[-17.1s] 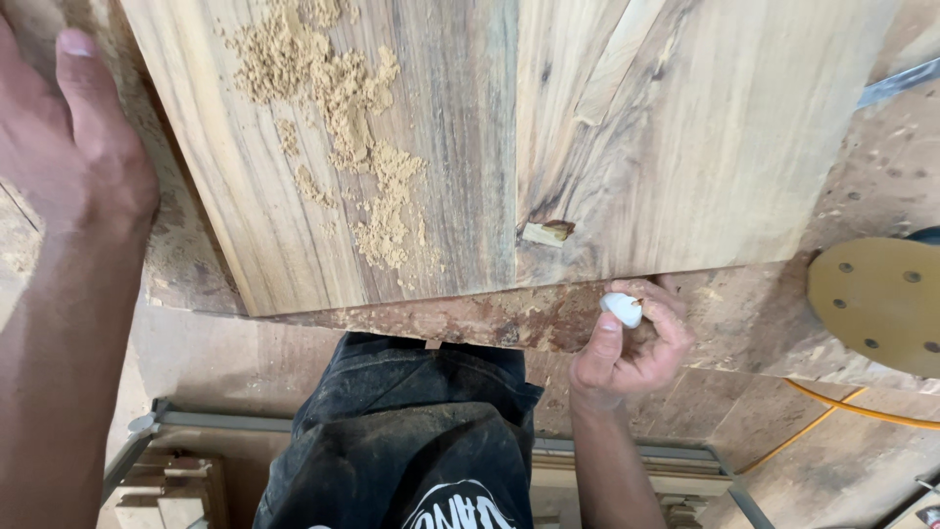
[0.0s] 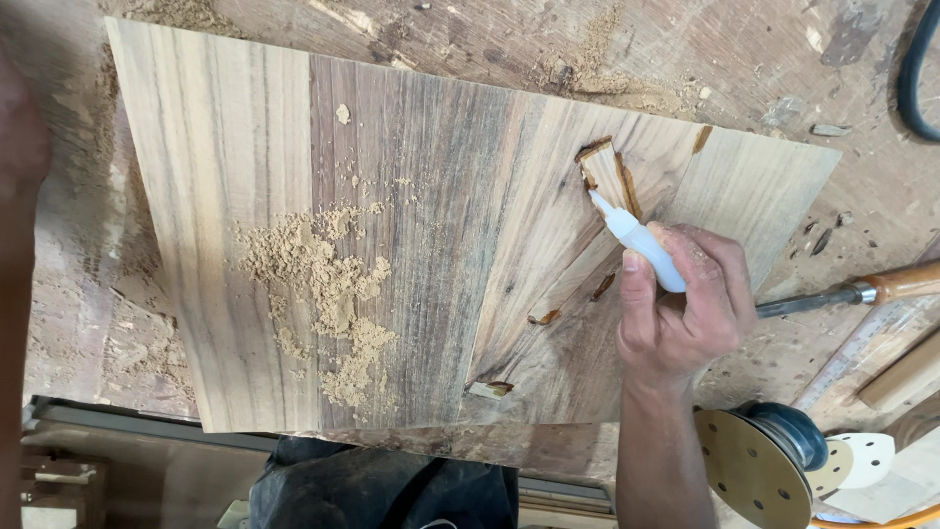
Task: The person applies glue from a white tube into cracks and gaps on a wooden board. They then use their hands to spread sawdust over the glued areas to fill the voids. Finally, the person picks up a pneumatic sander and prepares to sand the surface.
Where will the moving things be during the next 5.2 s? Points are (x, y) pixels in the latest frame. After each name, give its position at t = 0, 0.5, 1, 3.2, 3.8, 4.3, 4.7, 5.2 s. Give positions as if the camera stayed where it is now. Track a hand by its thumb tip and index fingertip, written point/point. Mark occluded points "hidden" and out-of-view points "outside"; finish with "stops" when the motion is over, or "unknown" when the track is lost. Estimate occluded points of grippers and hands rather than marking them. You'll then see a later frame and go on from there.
white glue tube: (642, 247) (646, 255) (645, 234) (806, 421) (812, 428) (816, 432) (827, 440) (805, 419)
right hand: (638, 250)/(655, 228) (641, 259)/(663, 236) (640, 239)/(661, 218) (792, 417)/(808, 431) (799, 418)/(811, 435) (798, 427)/(830, 453) (812, 463)/(848, 488) (800, 471)/(795, 492)

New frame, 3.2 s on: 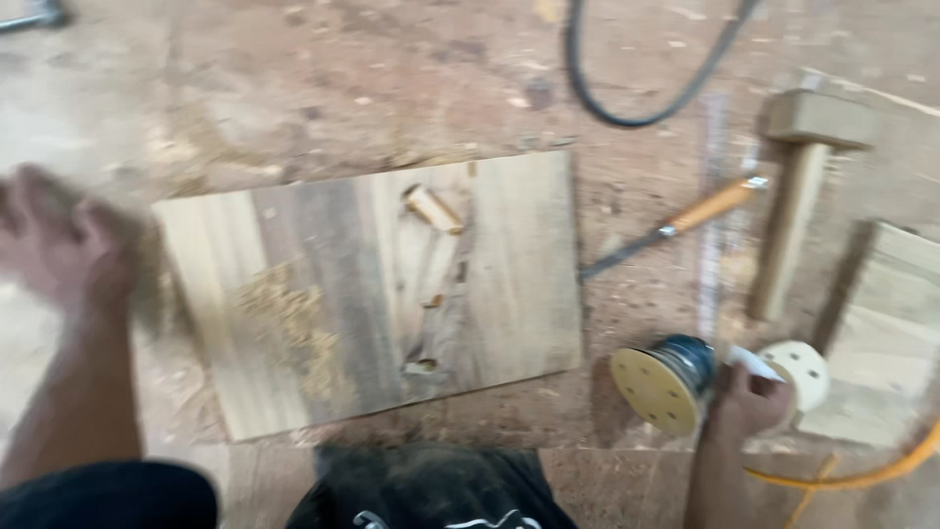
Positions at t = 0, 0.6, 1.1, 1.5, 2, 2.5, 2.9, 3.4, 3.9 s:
white glue tube: (754, 363) (751, 364) (751, 364) (751, 365) (746, 360) (763, 361) (649, 334) (494, 291) (491, 287)
right hand: (742, 363)/(759, 371) (737, 359)/(754, 371) (736, 365)/(769, 378) (751, 389)/(783, 399) (764, 408)/(764, 427) (758, 369)/(762, 368) (634, 334)/(663, 336) (488, 295)/(497, 282) (484, 291)/(495, 278)

